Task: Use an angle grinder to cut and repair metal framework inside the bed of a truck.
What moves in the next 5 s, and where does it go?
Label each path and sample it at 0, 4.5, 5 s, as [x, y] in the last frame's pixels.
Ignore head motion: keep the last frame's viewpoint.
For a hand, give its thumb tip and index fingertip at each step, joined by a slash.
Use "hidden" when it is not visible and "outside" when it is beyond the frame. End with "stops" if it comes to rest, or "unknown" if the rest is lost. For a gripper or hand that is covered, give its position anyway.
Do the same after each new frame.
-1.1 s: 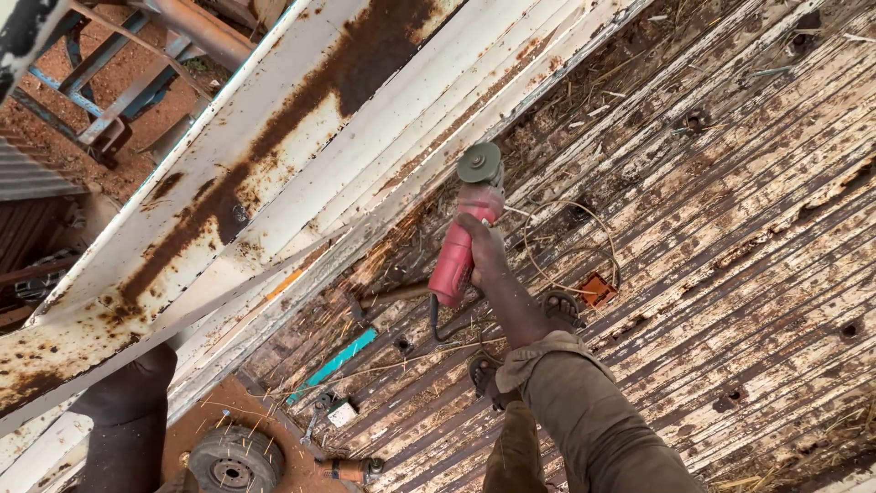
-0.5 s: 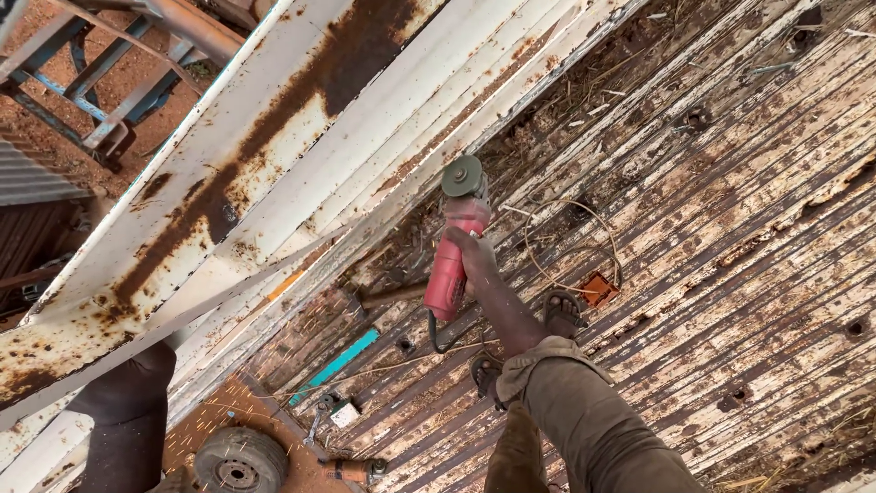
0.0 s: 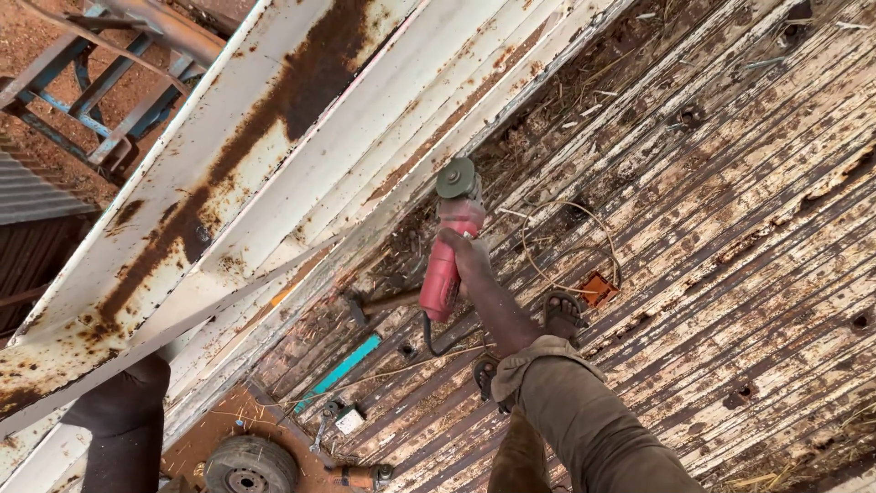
red angle grinder: [449, 252] [503, 225] [544, 276]
right hand: [442, 233]/[445, 234] [495, 207]/[500, 209] [540, 259]/[535, 258]

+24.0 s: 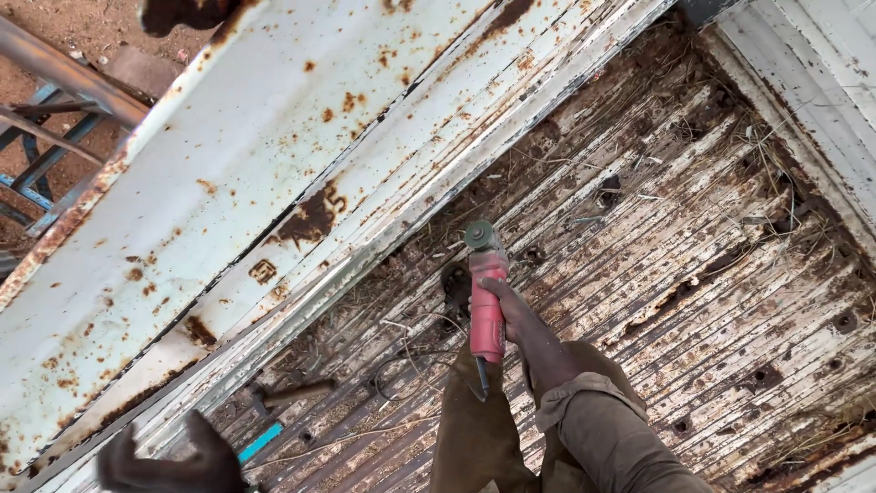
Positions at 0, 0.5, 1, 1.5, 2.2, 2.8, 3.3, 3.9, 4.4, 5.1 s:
red angle grinder: [487, 294] [470, 280] [470, 274] [478, 269] [476, 277] [471, 282] [472, 281] [502, 262] [509, 252] [506, 242]
left hand: [188, 417]/[116, 440] [488, 323]/[479, 313] [488, 315]/[478, 310] [486, 314]/[482, 315] [484, 319]/[479, 316] [478, 325]/[476, 323] [480, 325]/[478, 321] [510, 306]/[504, 302] [516, 296]/[513, 292] [511, 285]/[505, 282]
right hand: [481, 281]/[476, 287] [464, 272]/[458, 277] [466, 263]/[463, 274] [474, 259]/[468, 268] [471, 265]/[467, 271] [465, 272]/[463, 280] [465, 274]/[461, 283] [499, 249]/[493, 256] [504, 242]/[498, 250] [501, 230]/[496, 238]

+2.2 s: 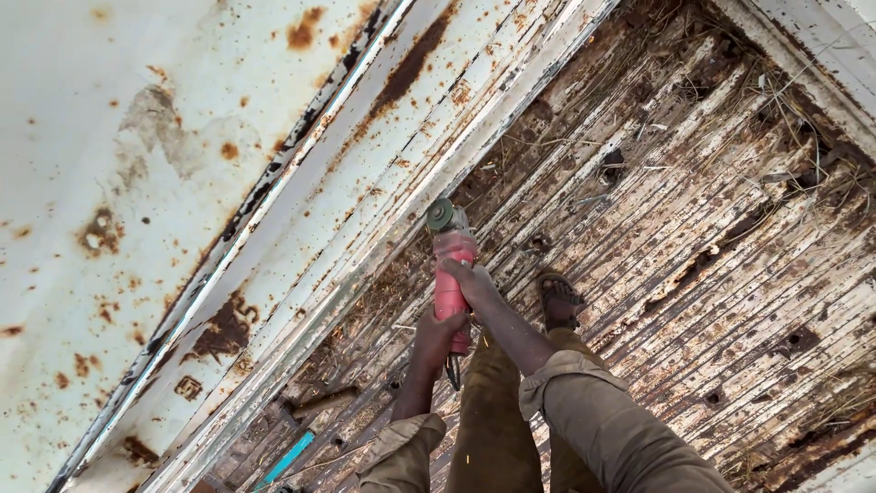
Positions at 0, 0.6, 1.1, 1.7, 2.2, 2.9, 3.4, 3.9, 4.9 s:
red angle grinder: [452, 274] [448, 279] [448, 279] [476, 255] [481, 244] [477, 234] [481, 219] [480, 206] [452, 265]
left hand: [464, 317]/[460, 313] [459, 323]/[459, 320] [461, 323]/[459, 319] [488, 300]/[483, 296] [492, 289]/[490, 285] [485, 279]/[481, 276] [491, 267]/[483, 264] [491, 252]/[477, 244] [463, 311]/[459, 301]
right hand: [445, 263]/[443, 269] [440, 271]/[441, 278] [440, 272]/[439, 281] [471, 242]/[467, 250] [475, 234]/[471, 243] [469, 224]/[468, 232] [476, 207]/[471, 214] [476, 192]/[471, 200] [445, 256]/[443, 264]

